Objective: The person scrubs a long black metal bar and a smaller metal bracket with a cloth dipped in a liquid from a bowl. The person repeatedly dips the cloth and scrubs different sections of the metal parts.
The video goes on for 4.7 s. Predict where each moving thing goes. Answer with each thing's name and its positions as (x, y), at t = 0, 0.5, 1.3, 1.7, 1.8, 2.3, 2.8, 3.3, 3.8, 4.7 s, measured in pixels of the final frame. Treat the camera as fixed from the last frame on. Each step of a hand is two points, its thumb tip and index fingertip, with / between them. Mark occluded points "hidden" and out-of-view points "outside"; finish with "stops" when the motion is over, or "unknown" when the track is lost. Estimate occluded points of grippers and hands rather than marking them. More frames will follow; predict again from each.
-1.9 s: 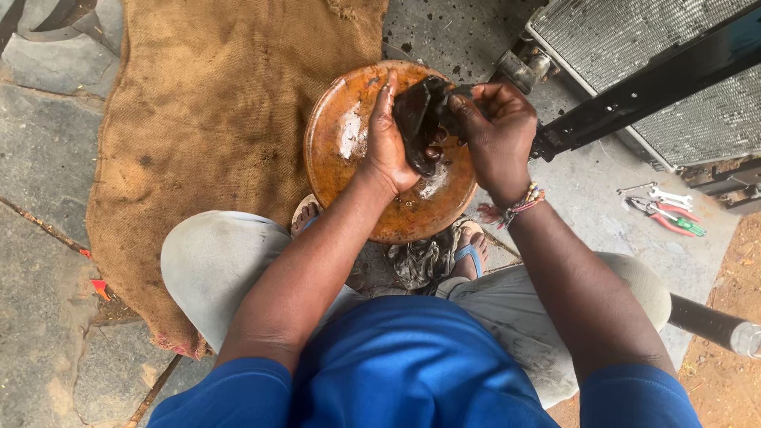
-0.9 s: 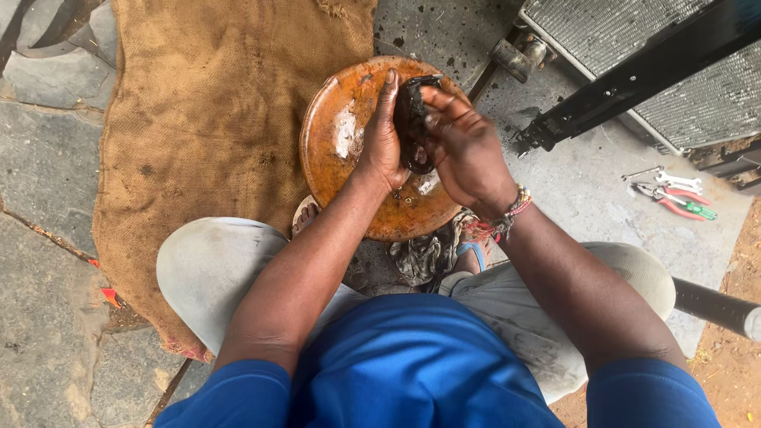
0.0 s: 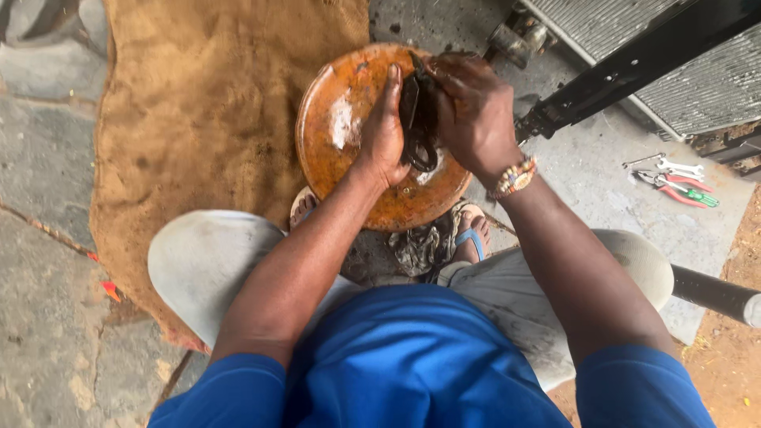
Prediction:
small black metal bracket: (416, 121) (407, 114) (398, 106) (405, 109) (407, 116) (400, 103) (393, 119) (394, 120) (397, 118) (384, 119)
small dark scrubbing cloth: (426, 76) (437, 76) (409, 104) (405, 112) (403, 114) (398, 124) (399, 117) hidden hidden (391, 110)
left hand: (387, 80)/(427, 86) (368, 79)/(395, 68) (353, 67)/(397, 62) (375, 70)/(408, 76) (384, 74)/(420, 88) (356, 68)/(410, 79) (362, 75)/(417, 73) (370, 93)/(415, 94) (364, 95)/(408, 97) (356, 89)/(405, 92)
right hand: (444, 85)/(434, 80) (446, 87)/(447, 80) (409, 132)/(419, 83) (414, 137)/(420, 117) (413, 132)/(414, 137) (405, 134)/(394, 123) (410, 123)/(412, 108) (399, 138)/(393, 135) (403, 128)/(395, 129) (410, 165)/(395, 115)

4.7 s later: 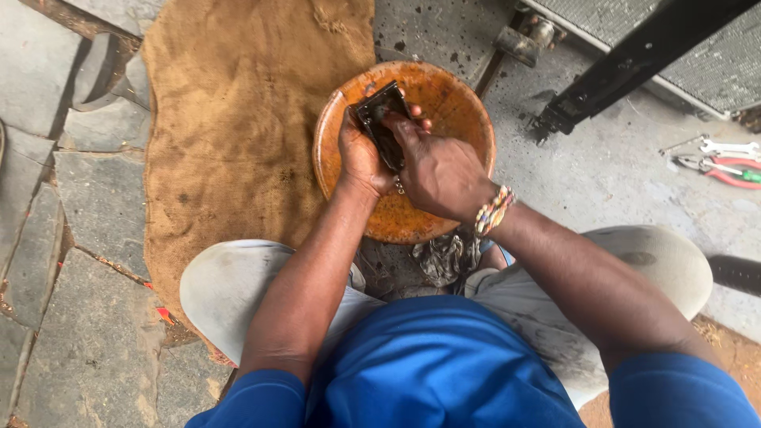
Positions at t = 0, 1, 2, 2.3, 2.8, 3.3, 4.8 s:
small dark scrubbing cloth: (384, 115) (366, 124) (378, 129) (370, 129) (371, 127) hidden hidden
left hand: (353, 98)/(400, 95) (341, 96)/(387, 87) (347, 98)/(395, 91) (345, 100)/(396, 89) (348, 99)/(401, 89) (348, 99)/(394, 91) (353, 93)/(392, 84)
right hand: (410, 166)/(388, 119) (392, 183)/(374, 122) (390, 188)/(383, 131) (388, 181)/(371, 121) (402, 165)/(373, 120) (390, 173)/(374, 146) (405, 129)/(402, 112)

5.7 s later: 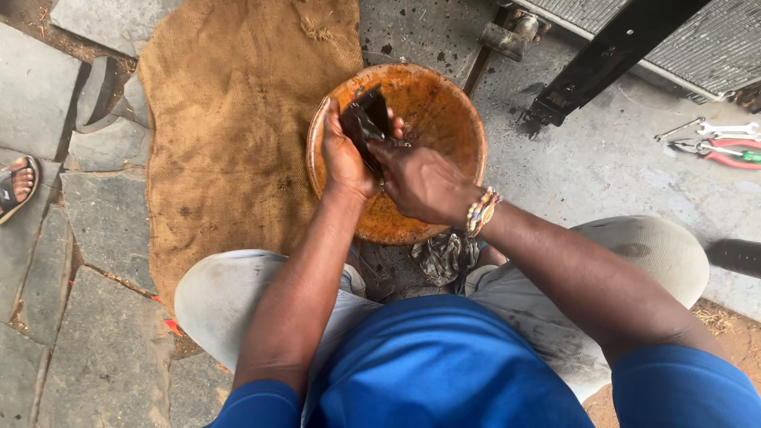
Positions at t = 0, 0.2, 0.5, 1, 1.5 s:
small dark scrubbing cloth: (370, 136) (370, 111) (380, 132) (372, 113) (374, 111)
right hand: (392, 171)/(389, 171) (411, 150)/(401, 125) (406, 158)/(383, 127) (406, 160)/(381, 120) (394, 161)/(384, 128)

